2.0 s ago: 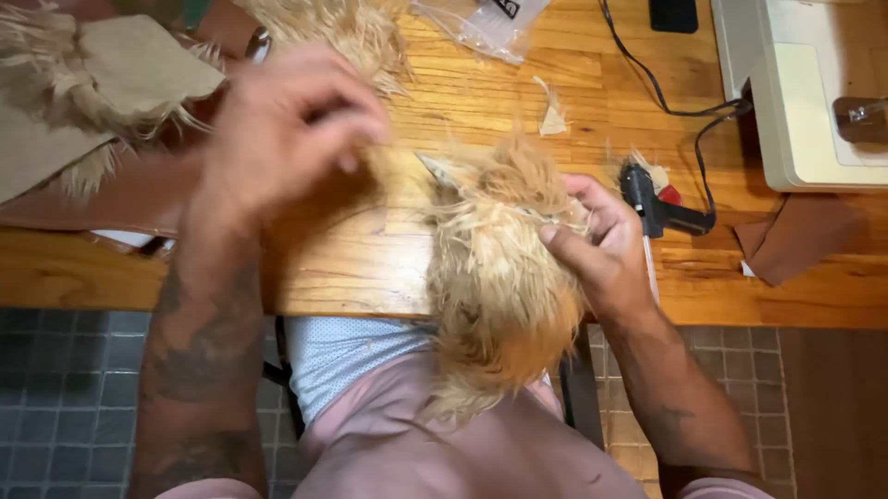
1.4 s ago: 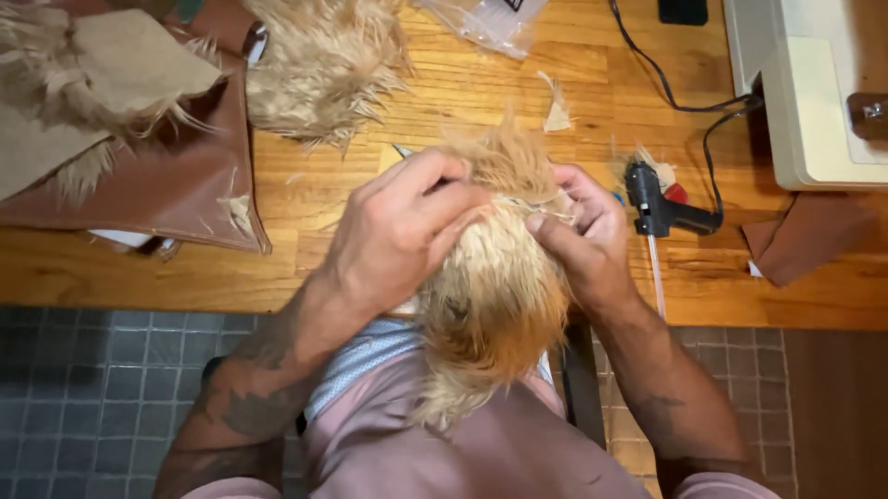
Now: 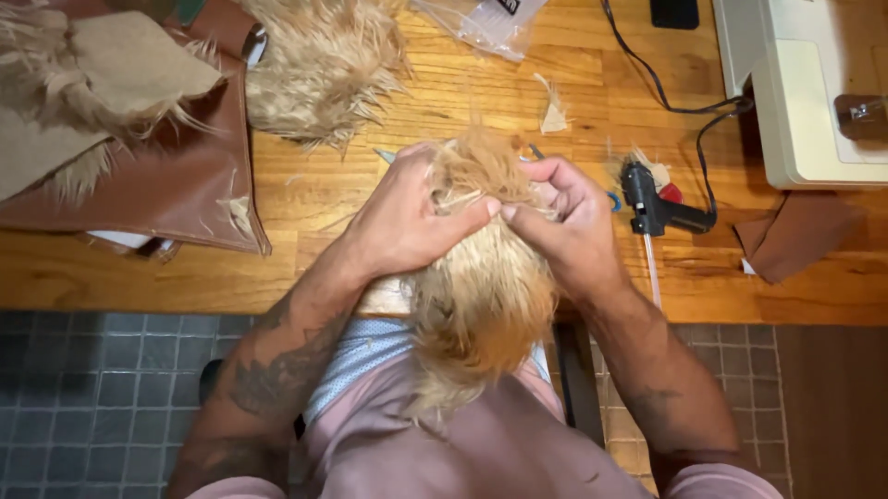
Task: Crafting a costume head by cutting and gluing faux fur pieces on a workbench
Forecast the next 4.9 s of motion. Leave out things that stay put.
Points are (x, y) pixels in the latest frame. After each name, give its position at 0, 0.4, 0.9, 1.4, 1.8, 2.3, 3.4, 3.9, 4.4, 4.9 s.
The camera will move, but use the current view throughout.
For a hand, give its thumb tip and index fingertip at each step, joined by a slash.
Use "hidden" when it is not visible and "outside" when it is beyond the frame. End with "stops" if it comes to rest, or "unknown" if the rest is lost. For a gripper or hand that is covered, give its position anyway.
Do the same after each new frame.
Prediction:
furry tan costume head: (483, 270) (485, 266) (487, 267) (483, 263) (483, 255) (482, 263) (493, 258) (490, 261) (482, 255) (476, 252)
left hand: (515, 204)/(499, 207) (488, 185)/(496, 167) (486, 203)/(497, 162) (454, 200)/(473, 185) (455, 175)/(467, 123) (476, 201)/(494, 115) (430, 140)/(458, 177) (440, 133)/(492, 142) (426, 155)/(468, 136) (452, 147)/(508, 143)
right hand: (503, 208)/(515, 170) (525, 185)/(519, 144) (512, 205)/(528, 138) (493, 196)/(507, 169) (507, 330)/(519, 334) (503, 178)/(517, 174) (609, 124)/(607, 124) (501, 181)/(505, 175) (534, 192)/(502, 182) (489, 291)/(470, 257)

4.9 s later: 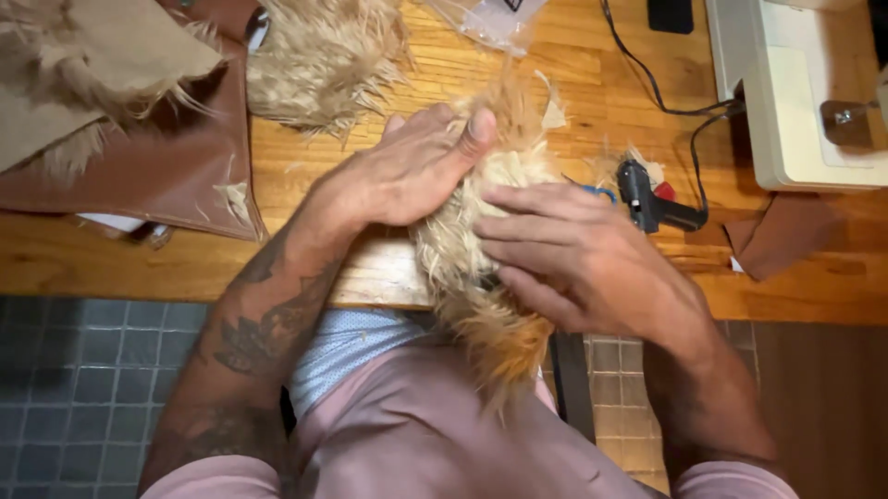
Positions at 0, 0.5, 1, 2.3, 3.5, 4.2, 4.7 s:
furry tan costume head: (486, 238) (499, 232) (505, 234) (507, 227) (485, 211) stops
left hand: (475, 128)/(517, 135) (533, 113)/(506, 173) (561, 123)/(530, 176) (612, 54)/(576, 97) (486, 119)/(466, 141) (482, 135)/(451, 140) (488, 128)/(450, 123)
right hand: (497, 278)/(479, 245) (588, 151)/(590, 151) (514, 220)/(528, 200) (522, 170)/(556, 139) (581, 174)/(589, 162) (572, 215)/(579, 209) (553, 258)/(532, 241)

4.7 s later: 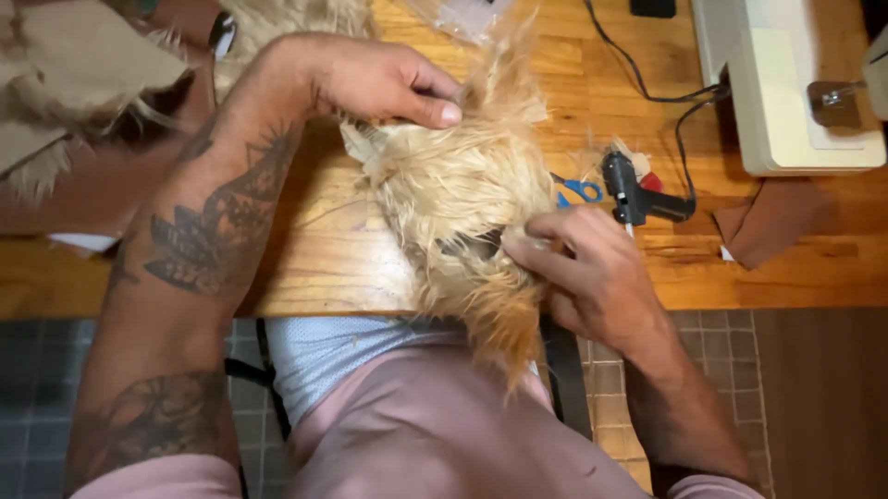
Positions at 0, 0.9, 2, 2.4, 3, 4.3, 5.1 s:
furry tan costume head: (465, 208) (432, 227) (462, 239) (470, 231) (467, 220) (463, 226) (481, 204)
blue-handled scissors: (569, 189) (569, 189) (569, 189) (569, 189) (558, 177) (562, 149) (555, 199)
left hand: (460, 125)/(421, 121) (388, 165)/(374, 160) (474, 215)/(482, 173) (473, 220)/(483, 197) (457, 190)/(458, 177) (457, 210)/(466, 165) (461, 188)/(493, 167)
right hand: (532, 256)/(509, 241) (474, 183)/(472, 196) (482, 183)/(481, 190) (547, 180)/(537, 176) (571, 220)/(569, 187) (595, 190)/(572, 144) (566, 247)/(553, 198)

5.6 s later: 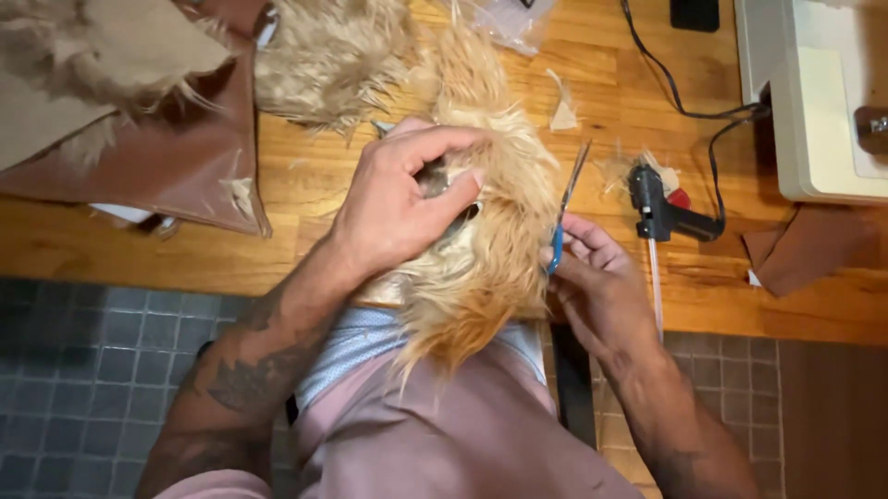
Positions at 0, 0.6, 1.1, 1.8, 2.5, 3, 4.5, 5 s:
furry tan costume head: (479, 215) (485, 230) (447, 177) (425, 145) (376, 127) (373, 136) (417, 190) (421, 189)
blue-handled scissors: (563, 215) (530, 118) (584, 60) (493, 218) (484, 211) (365, 255) (545, 201) (545, 201)
left hand: (476, 176)/(487, 137) (454, 239)/(528, 177) (425, 181)/(442, 178) (329, 179)/(350, 174) (343, 164)/(318, 148) (337, 173)/(319, 160) (391, 236)/(365, 187) (419, 246)/(372, 175)
right hand: (544, 258)/(553, 222) (547, 170)/(532, 133) (581, 73)/(588, 15) (508, 255)/(510, 212) (507, 266)/(512, 211) (435, 274)/(391, 254) (424, 249)/(427, 213) (437, 266)/(435, 256)

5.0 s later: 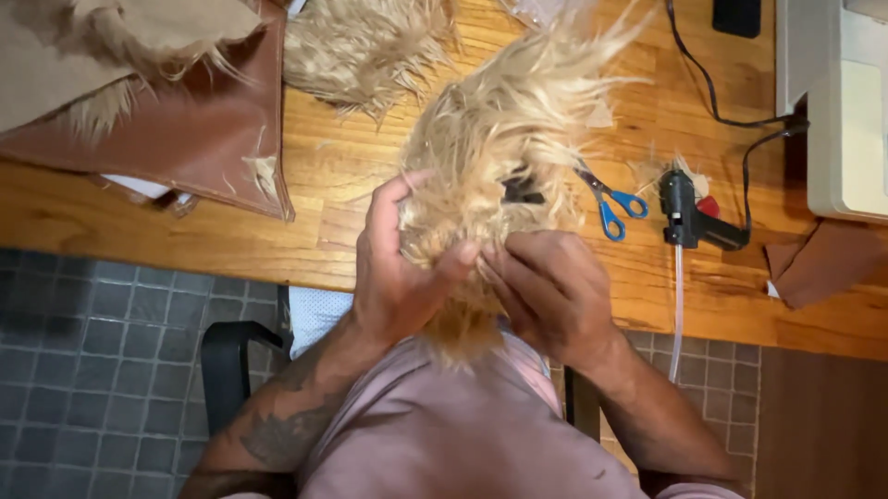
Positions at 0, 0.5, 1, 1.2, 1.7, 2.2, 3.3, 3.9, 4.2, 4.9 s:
furry tan costume head: (479, 187) (492, 199) (493, 196) (497, 197) (493, 199) stops
left hand: (476, 248)/(424, 168) (502, 256)/(442, 166) (490, 244)/(433, 155) (497, 249)/(440, 152) (495, 263)/(434, 159) (494, 267)/(431, 160) (480, 276)/(491, 250) (479, 282)/(478, 238) (477, 287)/(476, 253) (475, 293)/(488, 247)
right hand: (487, 268)/(487, 258) (492, 260)/(497, 229) (512, 274)/(514, 266) (500, 235)/(528, 187) (509, 217)/(509, 192) (522, 198)/(519, 183) (518, 214)/(515, 230) (516, 217)/(514, 234) (500, 226)/(509, 234) (505, 219)/(507, 232)

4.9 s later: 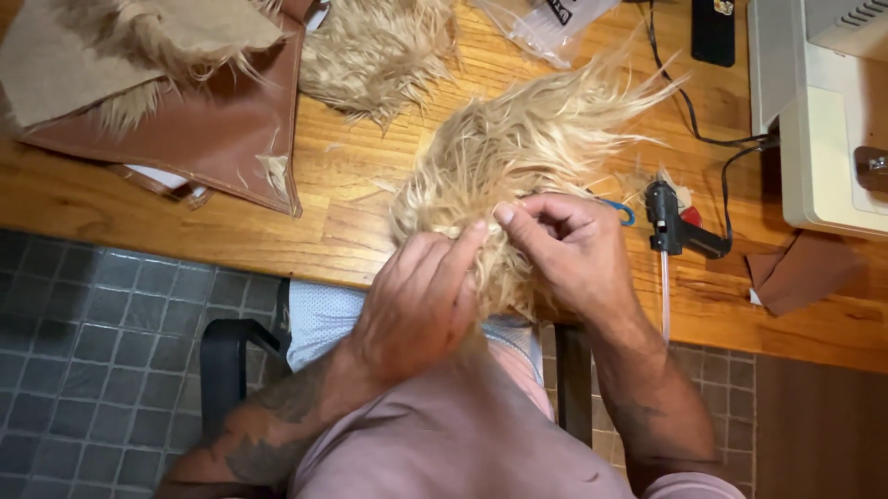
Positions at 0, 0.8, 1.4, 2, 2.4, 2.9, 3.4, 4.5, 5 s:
left hand: (471, 272)/(483, 230) (486, 236)/(477, 230) (486, 265)/(489, 249) (488, 261)/(481, 235) (469, 267)/(411, 216) (475, 259)/(480, 237) (481, 265)/(487, 258) (504, 311)/(511, 304) (505, 281)/(510, 250)
right hand: (500, 208)/(501, 220) (509, 208)/(508, 224) (485, 215)/(495, 229) (483, 213)/(489, 229) (493, 216)/(498, 233) (507, 214)/(505, 238) (511, 207)/(509, 234) (505, 206)/(504, 227) (503, 205)/(499, 220)

